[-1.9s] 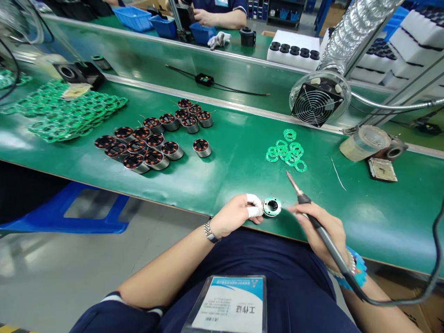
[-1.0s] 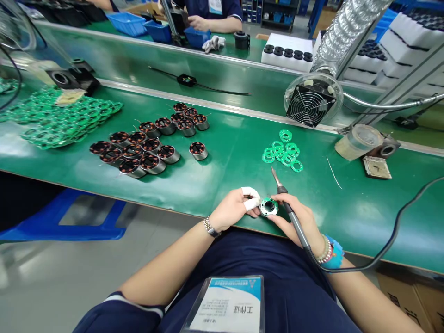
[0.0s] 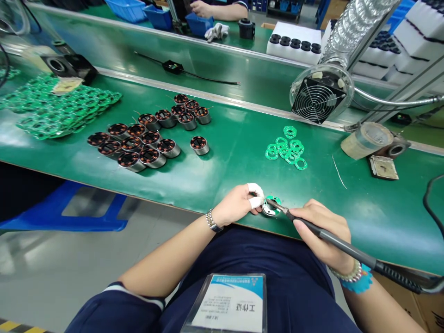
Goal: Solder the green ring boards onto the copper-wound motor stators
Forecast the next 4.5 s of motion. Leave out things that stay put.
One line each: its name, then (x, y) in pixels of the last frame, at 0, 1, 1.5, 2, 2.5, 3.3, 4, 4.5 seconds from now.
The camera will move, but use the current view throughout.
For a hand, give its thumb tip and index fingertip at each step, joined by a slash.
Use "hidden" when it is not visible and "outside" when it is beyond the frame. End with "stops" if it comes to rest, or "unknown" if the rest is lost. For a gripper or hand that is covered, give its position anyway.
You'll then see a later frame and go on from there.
soldering iron: (323, 234) (388, 175) (295, 213) (303, 213) (304, 212) (309, 217) (296, 214) (296, 215)
left hand: (267, 201)/(263, 201) (269, 203)/(265, 204) (266, 215)/(260, 206) (268, 223)/(270, 193) (275, 216)/(277, 195) (274, 218)/(277, 195) (256, 215)/(260, 208) (263, 213)/(262, 211)
right hand: (298, 222)/(288, 214) (376, 159)/(371, 151) (276, 215)/(277, 199) (280, 215)/(285, 198) (284, 212)/(292, 194) (286, 217)/(293, 199) (276, 215)/(279, 201) (277, 215)/(279, 201)

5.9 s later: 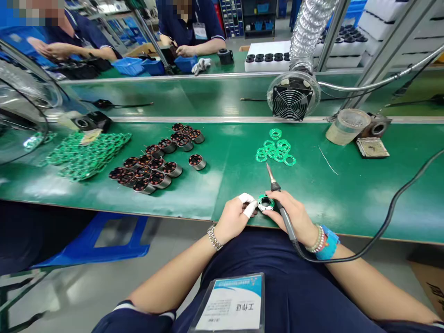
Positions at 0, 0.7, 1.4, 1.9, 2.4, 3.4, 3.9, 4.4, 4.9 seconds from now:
soldering iron: (282, 208) (282, 206) (282, 206) (281, 205) (290, 204) stops
motor stator with green ring board: (265, 203) (262, 201) (264, 200) (265, 199) (268, 202) (269, 200) (271, 201) stops
left hand: (257, 203)/(257, 207) (256, 203)/(256, 208) (260, 200)/(257, 201) (250, 216)/(261, 201) (254, 207)/(260, 187) (259, 204)/(262, 200) (264, 201)/(264, 207) (263, 203)/(264, 204) (264, 203)/(263, 203)
right hand: (267, 212)/(267, 196) (267, 211)/(266, 198) (267, 211)/(266, 199) (267, 210)/(266, 199) (272, 212)/(272, 194) stops

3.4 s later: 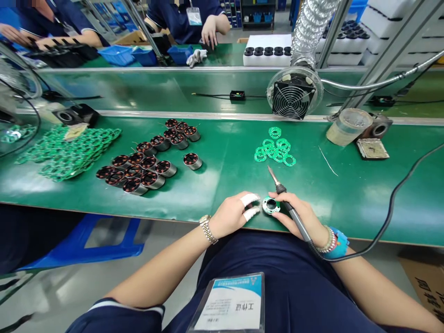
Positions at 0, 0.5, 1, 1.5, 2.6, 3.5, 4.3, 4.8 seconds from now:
soldering iron: (291, 209) (291, 209) (291, 209) (290, 208) (300, 165) (293, 180) (271, 197) (304, 204)
motor stator with green ring board: (271, 206) (272, 207) (275, 207) (275, 205) (252, 105) (223, 92) stops
copper-wound motor stator: (192, 161) (192, 161) (192, 161) (192, 161) hidden (193, 159) (244, 202) (253, 203)
green ring board: (289, 161) (289, 161) (289, 161) (289, 161) (292, 159) (281, 177) (260, 196) (277, 199)
left hand: (259, 208)/(261, 203) (264, 204)/(263, 211) (263, 206)/(263, 207) (264, 206)/(262, 206) (255, 128)/(251, 116) (202, 165)/(193, 155) (255, 216)/(250, 195) (259, 216)/(258, 198)
right hand: (275, 213)/(273, 201) (276, 213)/(274, 200) (275, 214)/(274, 200) (275, 214)/(274, 202) (292, 164)/(290, 153) (282, 184)/(279, 171) (259, 196)/(253, 191) (288, 200)/(283, 197)

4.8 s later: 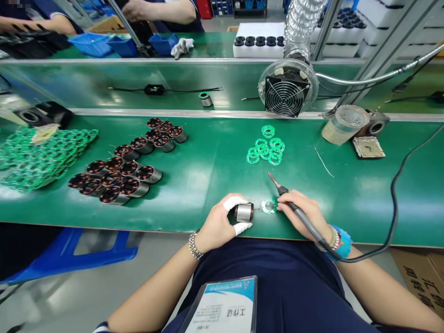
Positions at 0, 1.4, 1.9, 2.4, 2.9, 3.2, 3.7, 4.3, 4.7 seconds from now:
soldering iron: (298, 212) (315, 212) (319, 210) (304, 209) (283, 207) (280, 203) (264, 203) (267, 206) (282, 200)
copper-wound motor stator: (243, 213) (248, 211) (247, 212) (254, 210) (243, 213) (244, 213) (244, 212) (249, 211) (253, 210)
green ring board: (269, 205) (268, 205) (268, 205) (275, 205) (258, 214) (256, 212) (252, 210) stops
left hand: (251, 224)/(249, 205) (253, 222)/(253, 204) (253, 222)/(253, 203) (262, 223)/(259, 200) (257, 221)/(250, 200) (256, 223)/(254, 200) (253, 220)/(246, 204) (250, 222)/(252, 209) (249, 218)/(248, 204)
right hand: (281, 207)/(276, 204) (293, 211)/(288, 208) (297, 207)/(293, 198) (286, 205)/(284, 197) (261, 226)/(261, 197) (259, 226)/(259, 193) (246, 225)/(246, 200) (250, 225)/(250, 201) (266, 207)/(266, 188)

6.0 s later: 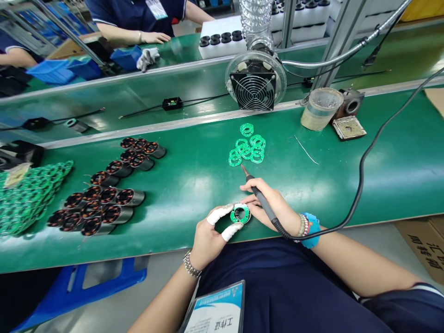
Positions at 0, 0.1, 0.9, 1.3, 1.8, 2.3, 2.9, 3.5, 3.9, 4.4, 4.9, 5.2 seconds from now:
soldering iron: (262, 200) (262, 201) (259, 213) (254, 214) (254, 214) (254, 215) (269, 232) (271, 234) (272, 232) (252, 213) (257, 217) (257, 217)
left hand: (239, 224)/(234, 210) (239, 224)/(233, 210) (242, 225)/(237, 209) (225, 226)/(231, 221) (230, 217)/(231, 217) (227, 216)/(228, 216) (230, 215)/(228, 216) (229, 214)/(228, 215) (229, 214)/(227, 214) (225, 217)/(228, 214) (231, 222)/(234, 223) (233, 222)/(232, 222)
right hand: (250, 207)/(243, 190) (251, 207)/(243, 191) (246, 219)/(239, 208) (242, 226)/(234, 206) (243, 224)/(234, 207) (242, 224)/(233, 208) (253, 227)/(239, 220) (253, 230)/(239, 228) (255, 227)/(242, 222) (240, 223)/(228, 208) (244, 224)/(237, 207) (244, 225)/(237, 207)

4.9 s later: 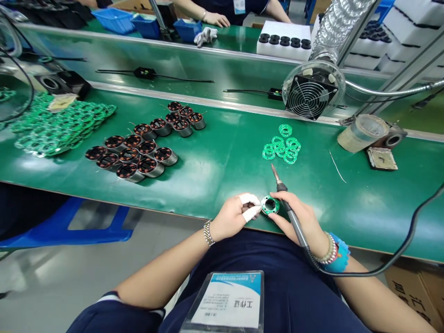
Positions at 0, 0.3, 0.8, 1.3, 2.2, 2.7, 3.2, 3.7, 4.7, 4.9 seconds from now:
soldering iron: (290, 211) (290, 211) (297, 216) (321, 229) (291, 207) (296, 212) (287, 209) (301, 215) (329, 237) (329, 237)
left hand: (261, 208)/(262, 210) (265, 209)/(261, 209) (263, 209)/(259, 207) (262, 209)/(259, 208) (258, 213)/(260, 209) (263, 218)/(269, 217) (272, 210)/(268, 209) (270, 212)/(266, 214) stops
right hand: (273, 214)/(272, 196) (273, 214)/(272, 196) (280, 214)/(275, 201) (295, 220)/(285, 217) (274, 213)/(270, 196) (276, 214)/(279, 199) (276, 207)/(272, 196) (281, 208)/(277, 199) (304, 229)/(294, 224) (306, 230)/(295, 225)

